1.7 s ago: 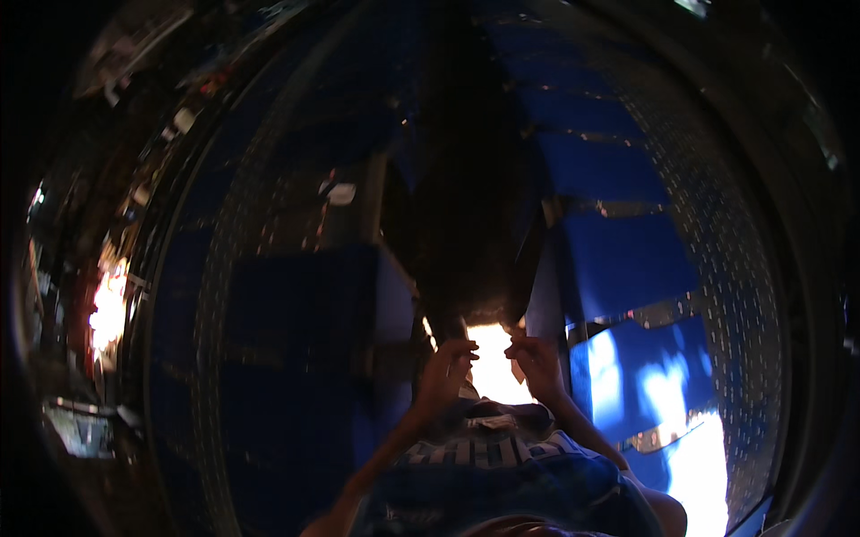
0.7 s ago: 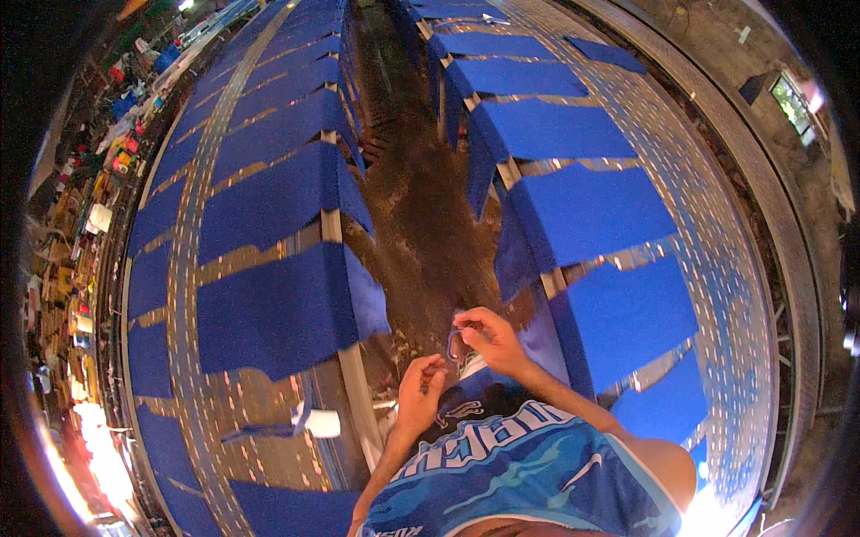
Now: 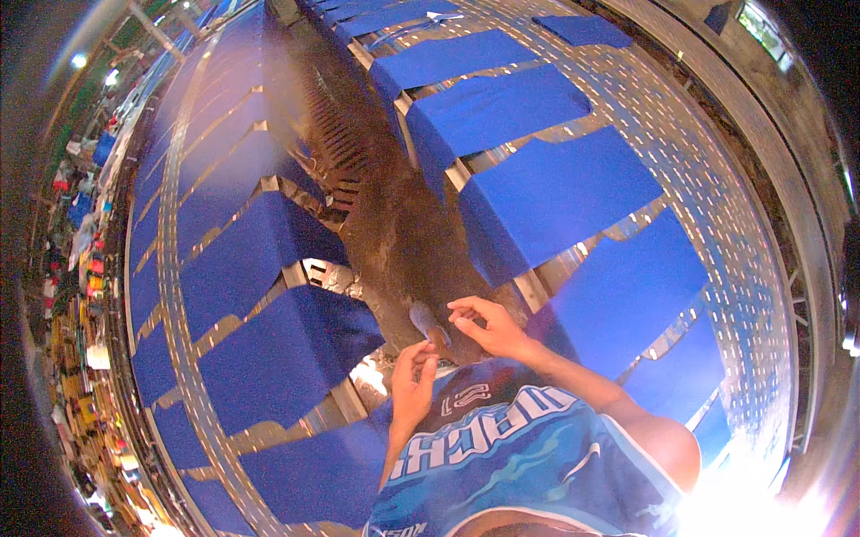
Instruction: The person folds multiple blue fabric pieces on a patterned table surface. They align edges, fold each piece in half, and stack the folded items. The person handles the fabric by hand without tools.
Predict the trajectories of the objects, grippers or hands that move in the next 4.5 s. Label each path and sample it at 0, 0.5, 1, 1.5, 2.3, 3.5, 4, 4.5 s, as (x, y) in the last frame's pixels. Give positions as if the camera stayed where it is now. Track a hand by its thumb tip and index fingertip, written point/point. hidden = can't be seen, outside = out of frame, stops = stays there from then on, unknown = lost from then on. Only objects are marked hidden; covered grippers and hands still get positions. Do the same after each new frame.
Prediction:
blue fabric panel: (494, 110) (494, 110) (494, 110) (494, 110) (508, 122) (503, 129) stops
left hand: (432, 361)/(426, 345) (370, 211)/(370, 195) (390, 167)/(393, 156) (424, 105)/(426, 96) (433, 122)/(448, 110) outside unknown
right hand: (455, 322)/(449, 305) (423, 210)/(425, 193) (430, 154)/(435, 140) (467, 152)/(479, 143) (480, 184)/(489, 183) (505, 144)/(511, 148) (542, 145)/(547, 149) (580, 120)/(592, 125)

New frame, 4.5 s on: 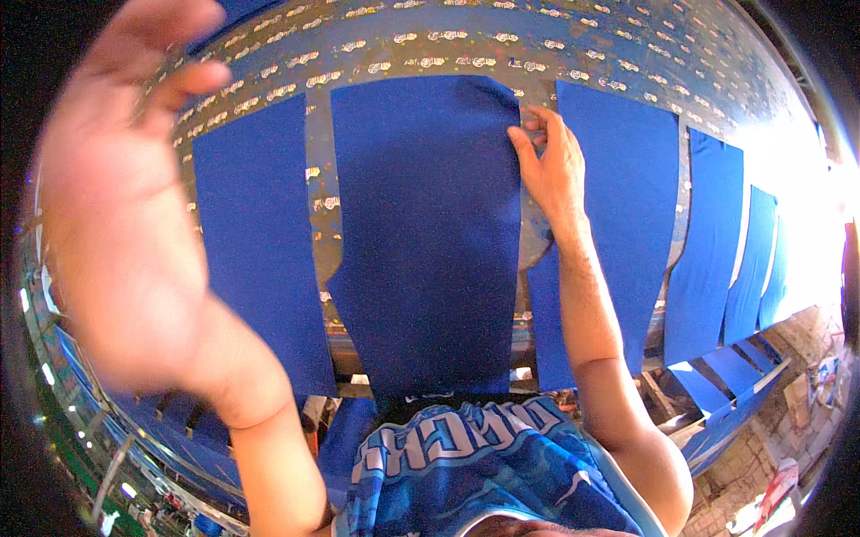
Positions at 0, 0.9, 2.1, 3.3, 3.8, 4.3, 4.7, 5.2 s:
blue fabric panel: (425, 235) (429, 230) (430, 256) (436, 253) (438, 247) (427, 230) (423, 214) (441, 225)
left hand: (86, 146)/(146, 25) (342, 85)/(335, 85) (359, 358)/(346, 359) (380, 360)/(366, 353) (383, 347)/(377, 345) (350, 140)/(347, 136) (351, 97)/(345, 90) (356, 82)/(349, 81)
right hand: (512, 131)/(531, 113) (504, 80)/(519, 66) (511, 320)/(518, 313) (503, 345)/(511, 336) (504, 349)/(514, 339) (495, 343)/(505, 324) (498, 164)/(509, 151) (504, 75)/(523, 67)

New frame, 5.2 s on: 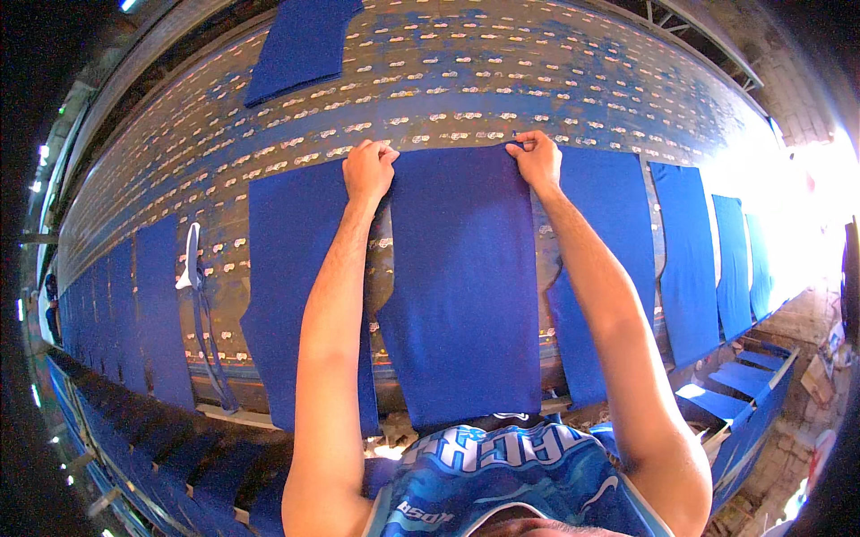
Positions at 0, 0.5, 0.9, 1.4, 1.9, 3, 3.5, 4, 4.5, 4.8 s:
blue fabric panel: (461, 282) (467, 281) (465, 279) (461, 286) (459, 281) (419, 275) stops
blue fabric panel: (605, 255) (605, 255) (605, 255) (605, 255) (605, 255) (585, 278) (567, 275) (570, 275) (565, 273) (564, 270)
left hand: (395, 154)/(389, 153) (396, 151)/(389, 150) (391, 144)/(388, 144) (381, 320)/(366, 314) (387, 314)/(374, 300) (559, 380)/(548, 374) (540, 161)/(530, 157) (538, 152)/(530, 147) (526, 149)/(518, 143) (530, 149)/(525, 143)
right hand: (506, 147)/(519, 140) (511, 147)/(522, 139) (513, 141)/(521, 127) (470, 310)/(469, 271) (491, 381)/(478, 353) (632, 355)/(637, 345) (634, 195)/(639, 190) (630, 177)/(636, 174) (625, 167)/(630, 161) (626, 165)/(631, 161)

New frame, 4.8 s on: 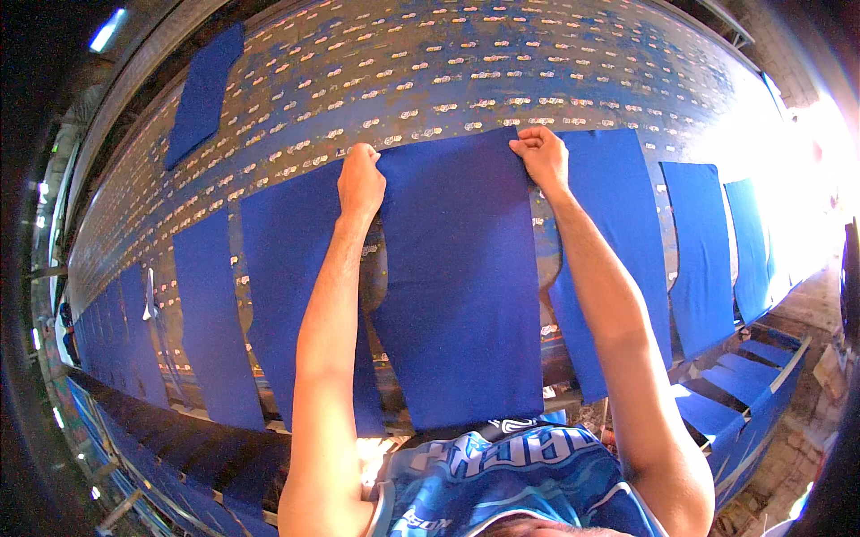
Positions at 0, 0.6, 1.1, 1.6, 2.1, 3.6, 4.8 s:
blue fabric panel: (457, 275) (458, 275) (461, 282) (453, 289) (453, 286) (433, 279) (433, 279)
blue fabric panel: (618, 239) (618, 239) (618, 239) (618, 239) (618, 239) (597, 269) (586, 265)
left hand: (376, 156)/(370, 153) (363, 145)/(352, 135) (405, 376)/(392, 381) (415, 400)/(400, 403) (476, 344)/(456, 319) (572, 379)/(559, 375) (520, 186)/(514, 185)
right hand: (510, 143)/(520, 136) (504, 139)/(518, 128) (545, 358)/(558, 361) (534, 383)/(541, 379) (526, 375)/(532, 371) (658, 339)/(662, 330) (635, 207)/(635, 202)

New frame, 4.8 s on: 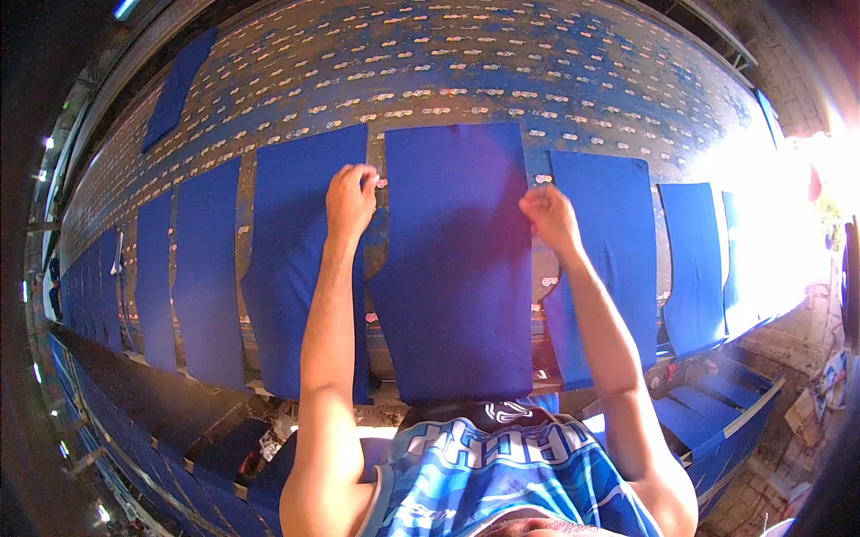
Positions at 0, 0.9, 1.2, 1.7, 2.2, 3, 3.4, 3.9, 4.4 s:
blue fabric panel: (453, 262) (457, 253) (457, 254) (458, 257) (455, 260) (420, 247) stops
blue fabric panel: (607, 255) (607, 255) (607, 255) (607, 255) (607, 255) (588, 271) (580, 263) (571, 267) (573, 263)
left hand: (375, 177)/(370, 176) (391, 128)/(386, 127) (393, 125)/(384, 119) (452, 192)/(442, 162) (449, 291)/(426, 254) (555, 351)/(541, 323) (542, 303)/(529, 287) (534, 173)/(524, 166) (536, 146)/(527, 143)
right hand: (519, 203)/(525, 199) (518, 124)/(528, 119) (519, 122)/(527, 118) (453, 170)/(462, 140) (462, 290)/(453, 254) (637, 347)/(646, 330) (643, 303)/(646, 285) (636, 191)/(634, 182) (633, 169)/(632, 162)

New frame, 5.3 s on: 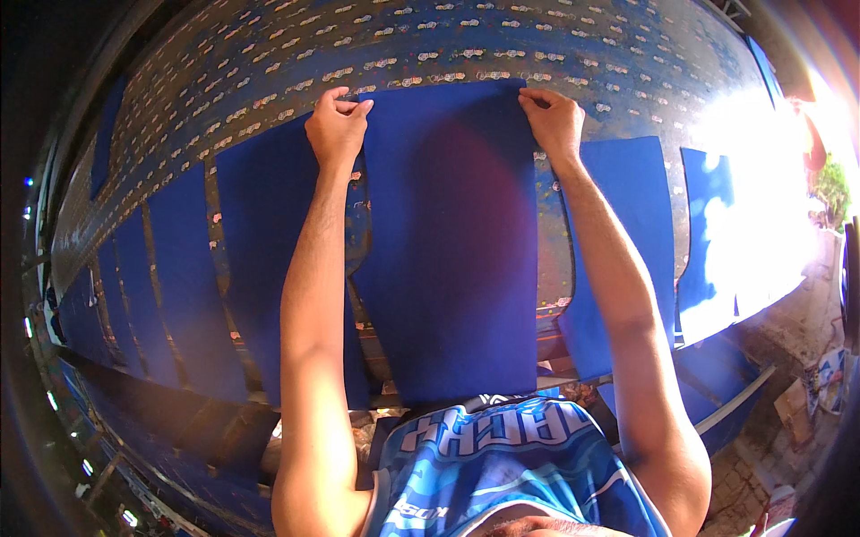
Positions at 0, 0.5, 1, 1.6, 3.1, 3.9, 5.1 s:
blue fabric panel: (449, 242) (452, 242) (442, 246) (430, 238) (437, 228) (393, 231) (393, 231)
blue fabric panel: (629, 235) (629, 235) (629, 235) (629, 235) (629, 235) (606, 255) (584, 240)
left hand: (370, 102)/(345, 91) (370, 241)/(353, 238) (401, 361)/(381, 360) (396, 344)/(376, 344) (530, 249)/(527, 201) (552, 331)/(528, 322) (528, 115)/(513, 108)
right hand: (524, 97)/(524, 90) (526, 223)/(533, 214) (519, 356)/(532, 358) (514, 340)/(526, 338) (519, 359)/(527, 356) (652, 301)/(654, 275) (645, 140)/(642, 128)

